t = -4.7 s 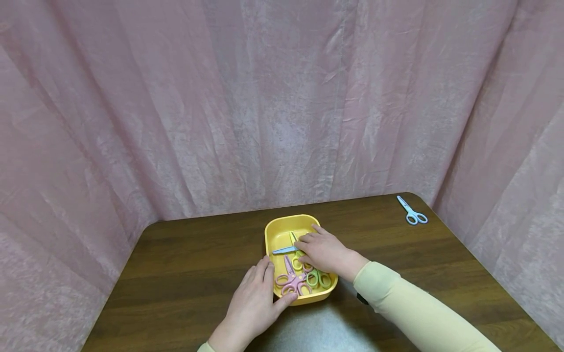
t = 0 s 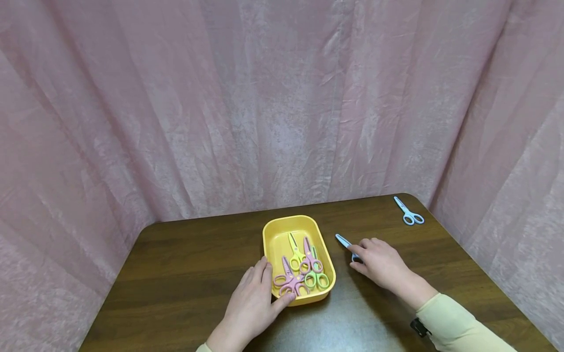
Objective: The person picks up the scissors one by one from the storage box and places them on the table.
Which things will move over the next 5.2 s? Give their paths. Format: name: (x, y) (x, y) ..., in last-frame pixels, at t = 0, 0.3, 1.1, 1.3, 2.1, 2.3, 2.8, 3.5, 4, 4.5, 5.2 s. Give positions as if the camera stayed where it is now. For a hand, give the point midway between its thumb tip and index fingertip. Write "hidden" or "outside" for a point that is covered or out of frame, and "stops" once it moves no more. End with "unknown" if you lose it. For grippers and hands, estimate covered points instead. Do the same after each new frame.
light blue scissors: (351, 247) (351, 249) (350, 250) (350, 251) (350, 253) (350, 253) (350, 253) (350, 252) (351, 250) (354, 246) (359, 239)
right hand: (346, 255) (346, 256) (346, 260) (346, 261) (347, 265) (348, 269) (350, 274) (350, 273) (350, 269) (352, 265) (356, 256)

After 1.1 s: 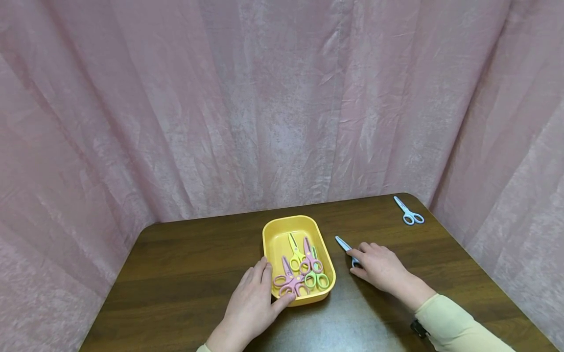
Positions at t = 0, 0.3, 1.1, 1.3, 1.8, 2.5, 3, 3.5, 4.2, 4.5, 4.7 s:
light blue scissors: (350, 250) (350, 251) (350, 253) (350, 253) (350, 253) (350, 252) (351, 250) (354, 246) (359, 239) (362, 236) (365, 234)
right hand: (346, 260) (346, 261) (347, 265) (348, 269) (350, 274) (350, 273) (350, 269) (352, 265) (356, 256) (358, 253) (360, 250)

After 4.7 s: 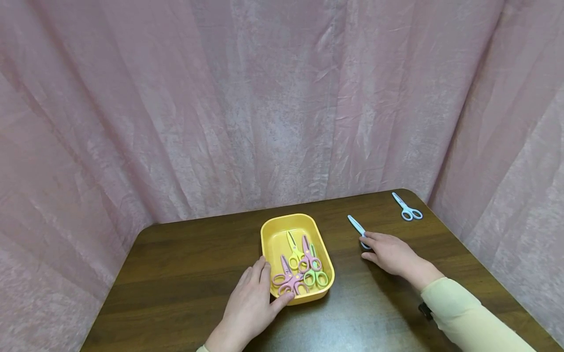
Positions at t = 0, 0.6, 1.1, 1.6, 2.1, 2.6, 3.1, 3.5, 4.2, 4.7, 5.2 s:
light blue scissors: (363, 231) (367, 225) (372, 221) (377, 216) (381, 213) (383, 211) (385, 210) stops
right hand: (358, 247) (362, 240) (366, 235) (371, 230) (374, 227) stops

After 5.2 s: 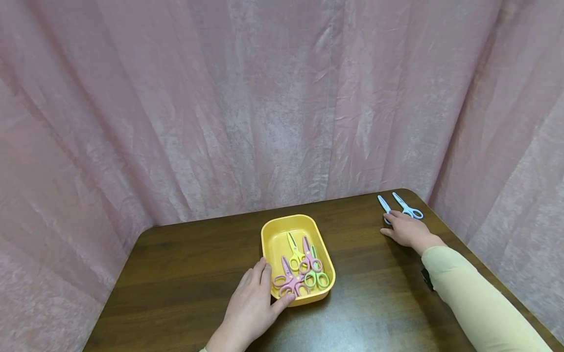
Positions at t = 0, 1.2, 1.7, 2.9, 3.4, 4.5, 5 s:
right hand: (380, 223) (355, 224) (339, 231) (314, 248) (306, 253) (298, 262) (298, 267)

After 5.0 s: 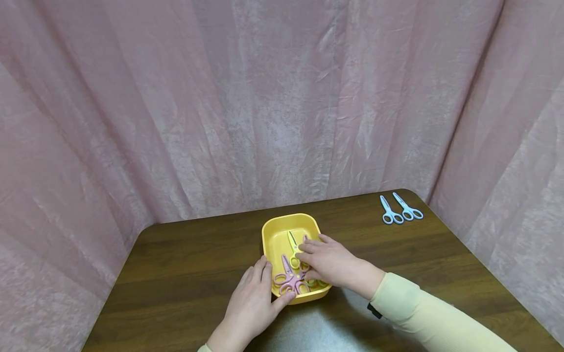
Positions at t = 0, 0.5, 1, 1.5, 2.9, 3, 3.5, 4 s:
right hand: (298, 265) (300, 271) (303, 276) stops

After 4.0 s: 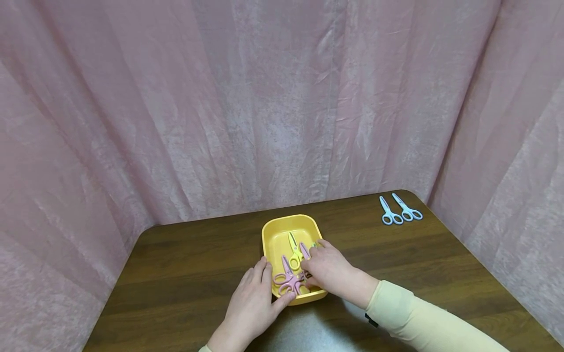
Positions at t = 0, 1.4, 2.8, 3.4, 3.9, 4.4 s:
pink scissors: (308, 256) (304, 258) (301, 254) (303, 249) (307, 243) (317, 240)
right hand: (304, 279) (303, 280) (303, 272) (304, 267) (307, 263) (316, 258)

